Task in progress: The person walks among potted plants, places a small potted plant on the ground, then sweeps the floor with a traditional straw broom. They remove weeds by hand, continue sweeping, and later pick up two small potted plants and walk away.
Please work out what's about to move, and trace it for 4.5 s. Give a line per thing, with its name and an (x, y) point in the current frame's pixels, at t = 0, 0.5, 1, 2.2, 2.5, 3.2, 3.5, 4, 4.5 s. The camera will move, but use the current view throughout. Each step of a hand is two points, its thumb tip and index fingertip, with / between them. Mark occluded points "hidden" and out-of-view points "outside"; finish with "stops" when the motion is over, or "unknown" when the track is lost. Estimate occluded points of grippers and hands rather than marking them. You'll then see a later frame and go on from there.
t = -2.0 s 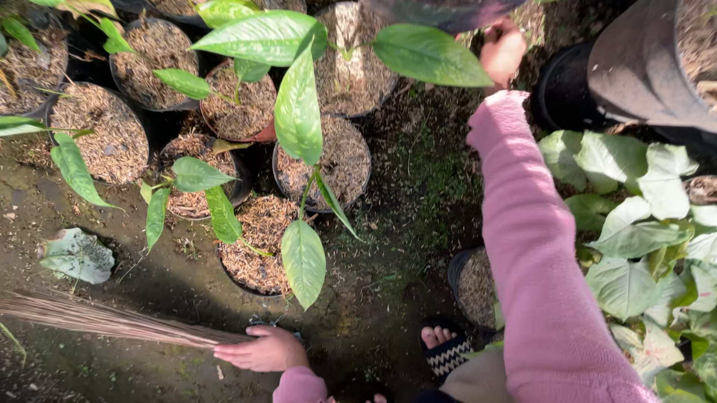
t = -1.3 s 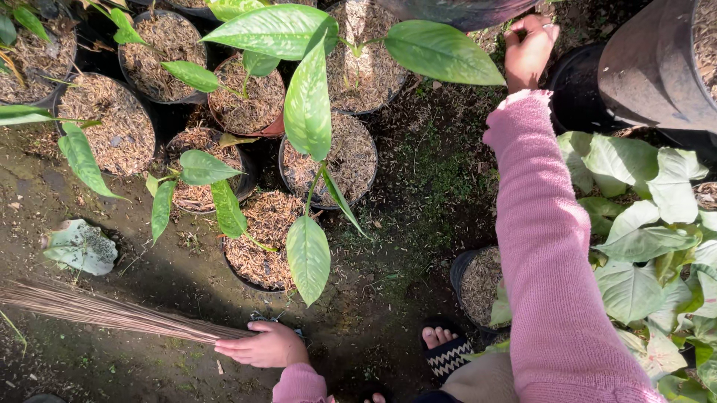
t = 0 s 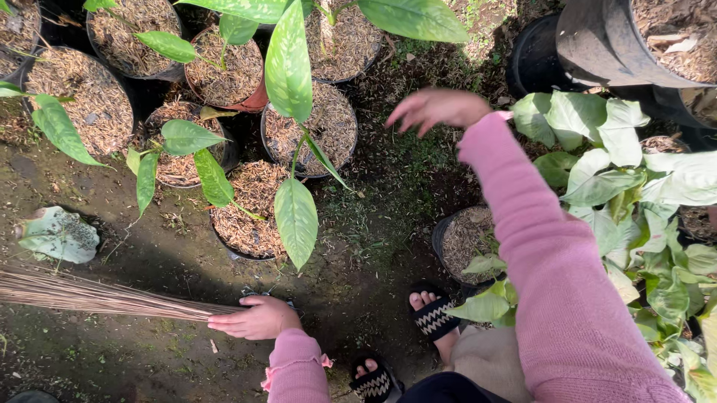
right hand: (407, 122)/(392, 123) (476, 85)/(477, 78) (415, 189)/(385, 182) (488, 80)/(485, 80) (513, 45)/(520, 29) (449, 91)/(454, 91) (457, 79)/(458, 76) (421, 93)/(417, 87) (407, 60)/(409, 55)

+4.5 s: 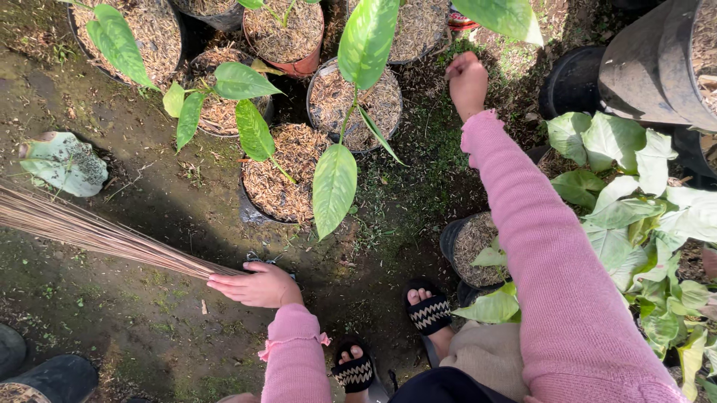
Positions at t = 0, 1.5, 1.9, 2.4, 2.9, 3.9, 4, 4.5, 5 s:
straw stick broom: (123, 241) (88, 284) (26, 364) (35, 358) (174, 236) (544, 89) (501, 133) (487, 228) (466, 320)
left hand: (242, 265)/(208, 276) (217, 275)/(176, 303) (176, 317)/(85, 350) (145, 325)/(128, 318) (292, 354)/(229, 288) outside outside outside outside
right hand: (447, 65)/(451, 61) (425, 222)/(430, 221) (260, 291)/(241, 267) (233, 281)/(210, 275) (212, 302)/(190, 284) (540, 139)/(530, 98) (488, 173)/(474, 134) (482, 264)/(471, 211) (442, 332)/(439, 289)

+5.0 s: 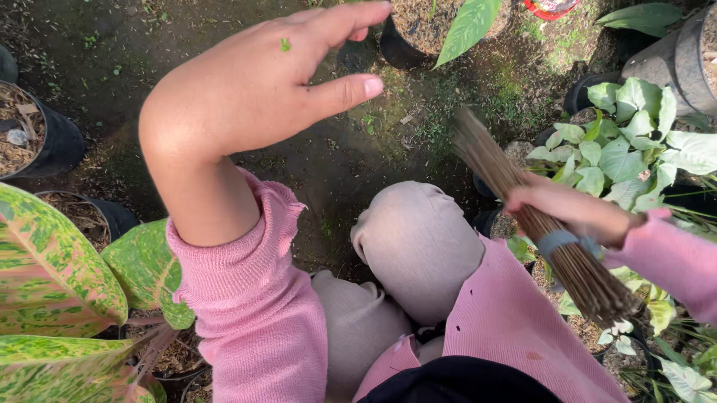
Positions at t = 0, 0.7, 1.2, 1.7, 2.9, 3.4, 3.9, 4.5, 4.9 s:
straw stick broom: (521, 201) (498, 165) (511, 203) (480, 212) (428, 27) (358, 36) (340, 74) (263, 119) (366, 130)
left hand: (368, 91)/(377, 7) (354, 91)/(343, 34) unknown
right hand: (502, 203)/(494, 185) (499, 191)/(494, 134) (506, 204)/(504, 195) (453, 198)/(445, 203) (491, 50)/(455, 48) (393, 46)/(351, 31) (382, 96)/(351, 76) (308, 119)/(283, 94) (401, 109)/(365, 100)

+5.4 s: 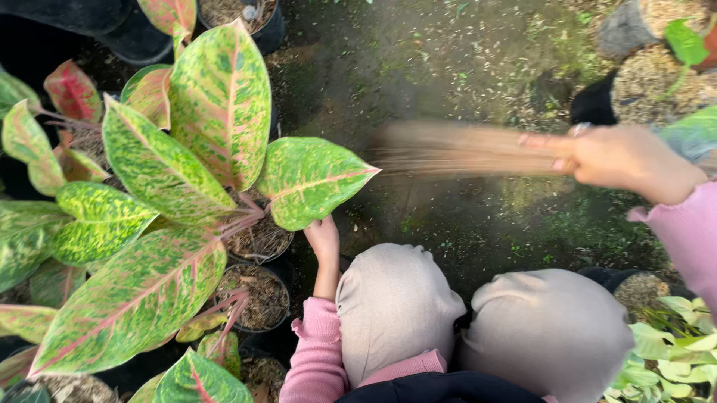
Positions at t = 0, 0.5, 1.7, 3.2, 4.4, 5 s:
straw stick broom: (515, 151) (471, 126) (500, 81) (400, 59) (384, 119) (419, 161)
left hand: (324, 209)/(322, 206) (318, 219)/(313, 209) (424, 206)/(430, 182) (363, 101)/(367, 62) (358, 150)/(353, 121) (384, 186)/(388, 156)
right hand: (564, 163)/(523, 136) (504, 138)/(477, 113) (513, 178)/(540, 140) (446, 257)/(438, 245) (444, 255)/(438, 246) (578, 213)/(596, 212)

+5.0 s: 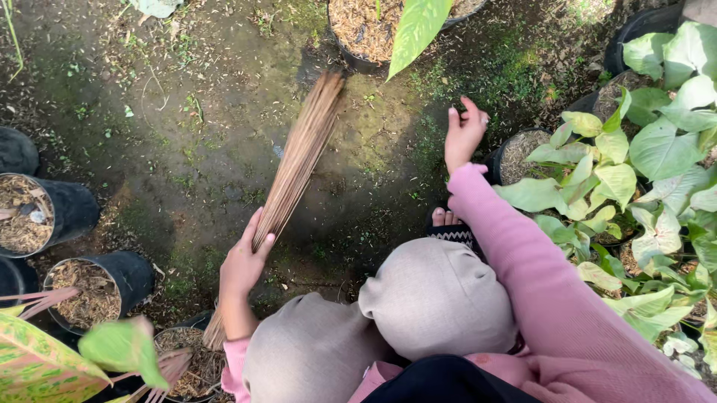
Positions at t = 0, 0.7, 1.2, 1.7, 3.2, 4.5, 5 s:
straw stick broom: (286, 190) (293, 200) (292, 201) (293, 203) (295, 204) (298, 212) (303, 204)
left hand: (273, 236)/(258, 208) (282, 254)/(267, 230) (282, 261)/(268, 235) (285, 265)/(269, 239) (288, 263)/(271, 239) (293, 264)/(275, 240) (298, 265)/(280, 240)
right hand: (452, 111)/(462, 99) (356, 92)/(359, 76) (433, 184)/(441, 173) (448, 189)/(450, 187) (363, 175)/(356, 161) unknown

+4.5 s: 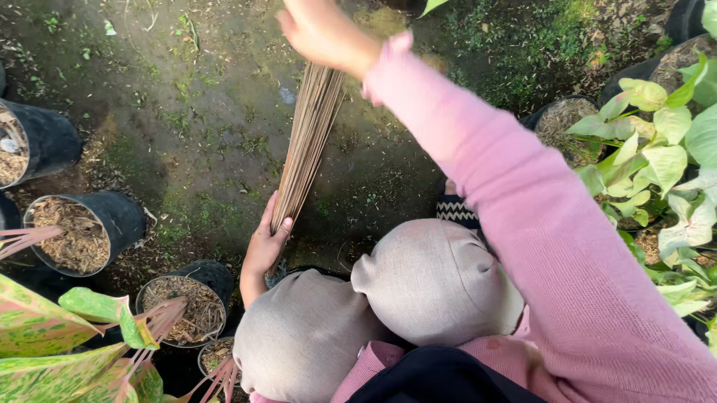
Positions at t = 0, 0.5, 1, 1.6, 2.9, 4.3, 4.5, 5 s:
straw stick broom: (300, 162) (307, 154) (308, 154) (306, 155) (155, 73) (218, 86) (181, 52) (195, 45)
left hand: (293, 217)/(275, 190) (297, 218)/(280, 190) (299, 219)/(281, 191) (297, 215)/(279, 189) (174, 166)/(126, 133) (189, 110)/(184, 77) (164, 87)/(151, 53) (180, 74)/(158, 42)

